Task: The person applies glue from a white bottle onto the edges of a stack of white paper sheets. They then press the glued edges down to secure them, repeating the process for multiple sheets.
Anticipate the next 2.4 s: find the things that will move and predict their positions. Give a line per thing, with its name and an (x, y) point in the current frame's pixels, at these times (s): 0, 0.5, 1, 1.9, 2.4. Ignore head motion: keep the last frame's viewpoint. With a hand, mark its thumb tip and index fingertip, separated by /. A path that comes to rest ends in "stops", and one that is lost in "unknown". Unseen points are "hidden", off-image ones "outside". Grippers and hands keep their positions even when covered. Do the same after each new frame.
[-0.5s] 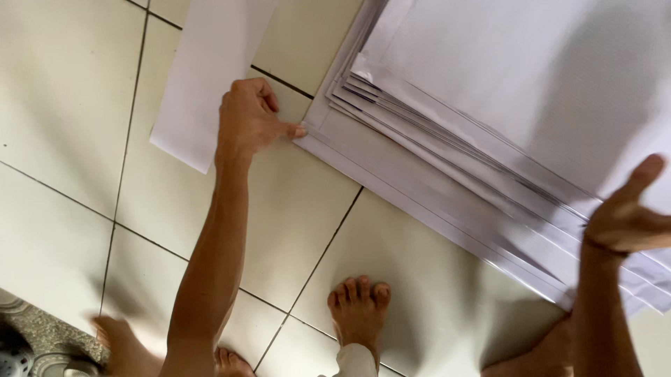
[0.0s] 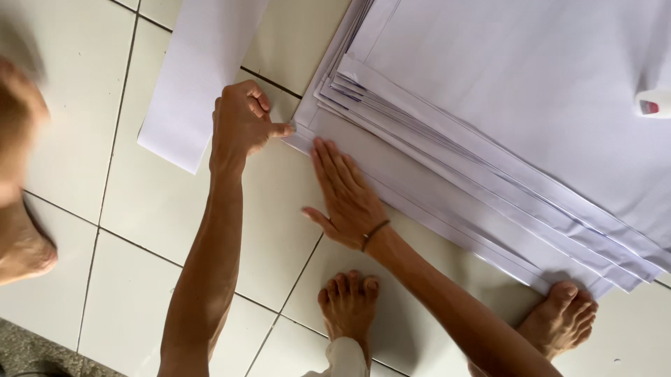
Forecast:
left hand: (293, 137)/(270, 116) (309, 97)/(301, 115) (304, 84)/(301, 119) (347, 151)/(351, 147) (405, 224)/(429, 214)
right hand: (303, 215)/(314, 159) (359, 254)/(372, 196) (424, 291)/(437, 237) (510, 337)/(542, 289) (522, 343)/(537, 292)

